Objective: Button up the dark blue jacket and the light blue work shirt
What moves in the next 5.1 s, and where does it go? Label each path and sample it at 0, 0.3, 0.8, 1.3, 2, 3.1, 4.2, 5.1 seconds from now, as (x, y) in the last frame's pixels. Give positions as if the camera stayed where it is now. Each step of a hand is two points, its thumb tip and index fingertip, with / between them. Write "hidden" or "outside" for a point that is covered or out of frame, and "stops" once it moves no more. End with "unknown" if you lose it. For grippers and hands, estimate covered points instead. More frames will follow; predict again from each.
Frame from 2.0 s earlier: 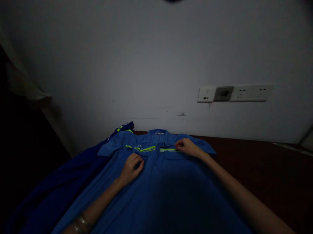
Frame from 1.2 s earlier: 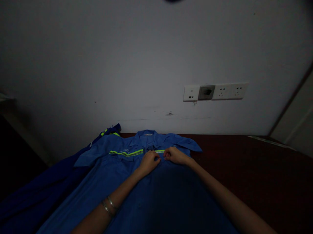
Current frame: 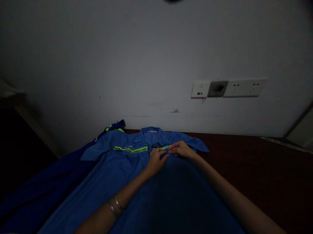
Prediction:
left hand: (168, 155)/(169, 153) (167, 154)/(169, 155) (165, 153)/(168, 156) (166, 154)/(167, 157) (165, 157)/(167, 155) (163, 154)/(164, 152) (161, 152)/(163, 148) (162, 152)/(165, 148)

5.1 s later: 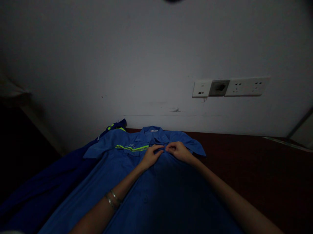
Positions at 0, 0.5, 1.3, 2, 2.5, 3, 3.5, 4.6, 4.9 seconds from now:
left hand: (163, 151)/(166, 147) (164, 152)/(164, 145) (153, 145)/(155, 140) (148, 156)/(147, 159) (150, 158)/(148, 162) (150, 157)/(147, 160) (152, 160)/(145, 165) (151, 157)/(148, 162) (150, 153)/(147, 163)
right hand: (166, 150)/(165, 151) (166, 149)/(165, 151) (175, 141)/(173, 142) (174, 142)/(174, 141) (153, 165)/(150, 166) (153, 166)/(152, 165) (153, 165)/(152, 165) (153, 164)/(152, 166) (153, 164)/(151, 160)

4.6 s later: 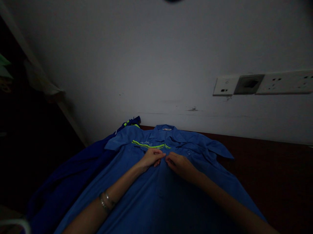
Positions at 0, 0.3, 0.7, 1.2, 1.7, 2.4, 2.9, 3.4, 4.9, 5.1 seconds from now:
light blue work shirt: (163, 177) (163, 177) (162, 178) (162, 182) (160, 186) (160, 179) stops
left hand: (167, 154)/(163, 159) (166, 150)/(162, 160) (163, 148)/(165, 156) (168, 178)/(163, 179) (167, 162)/(159, 167) (171, 150)/(163, 154) (171, 154)/(163, 157) (169, 156)/(163, 160) (171, 152)/(165, 157) (171, 153)/(167, 158)
right hand: (168, 161)/(167, 163) (168, 162)/(166, 157) (171, 160)/(165, 154) (178, 150)/(173, 149) (175, 160)/(170, 158) (170, 166)/(169, 165) (172, 164)/(172, 166) (171, 165)/(169, 164) (171, 160)/(170, 163) (171, 160)/(170, 162)

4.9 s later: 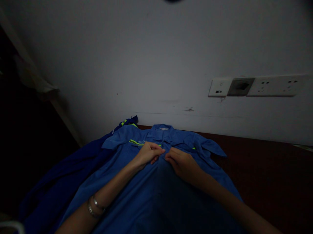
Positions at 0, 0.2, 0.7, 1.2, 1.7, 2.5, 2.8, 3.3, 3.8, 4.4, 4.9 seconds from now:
left hand: (168, 150)/(162, 155) (168, 151)/(164, 156) (168, 150)/(164, 155) (167, 150)/(163, 154) (168, 155)/(166, 158) (160, 159)/(162, 162) (161, 159)/(163, 160) (161, 161)/(163, 163) (165, 169)/(160, 171) (174, 145)/(165, 150) (178, 140)/(171, 147)
right hand: (168, 158)/(167, 161) (168, 158)/(167, 160) (169, 158)/(168, 160) (167, 157)/(164, 149) (166, 159)/(164, 159) (167, 160)/(163, 158) (167, 159)/(163, 158) (168, 158)/(165, 160) (173, 152)/(170, 151) (190, 136)/(187, 131) (178, 150)/(175, 149)

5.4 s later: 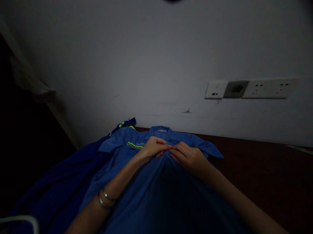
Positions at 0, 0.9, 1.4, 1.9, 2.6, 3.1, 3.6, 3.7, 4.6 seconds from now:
left hand: (174, 146)/(167, 151) (169, 148)/(164, 152) (170, 147)/(166, 151) (172, 148)/(170, 151) (173, 146)/(171, 150) (173, 153)/(172, 154) (175, 154)/(175, 155) (174, 152)/(174, 153) (171, 154)/(171, 154)
right hand: (174, 154)/(172, 154) (174, 154)/(170, 154) (174, 154)/(170, 155) (175, 151)/(174, 153) (175, 150)/(171, 146) (173, 156)/(170, 154) (175, 154)/(172, 154) (175, 153)/(173, 153) (189, 135)/(188, 134)

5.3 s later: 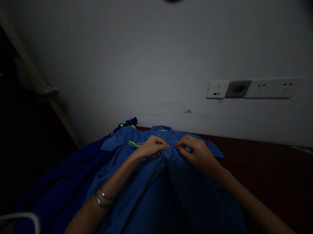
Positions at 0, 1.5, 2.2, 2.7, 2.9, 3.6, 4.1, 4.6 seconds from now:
left hand: (172, 147)/(166, 152) (171, 146)/(170, 151) (171, 155)/(166, 153) (169, 159)/(167, 159) (169, 159)/(167, 159) (167, 159)/(163, 162) (168, 156)/(165, 156) (168, 151)/(165, 153)
right hand: (180, 148)/(176, 148) (172, 156)/(173, 156) (171, 155)/(172, 155) (170, 156)/(172, 157) (171, 156)/(172, 157) (171, 156)/(170, 158) (170, 156)/(169, 157) (165, 160)/(164, 153)

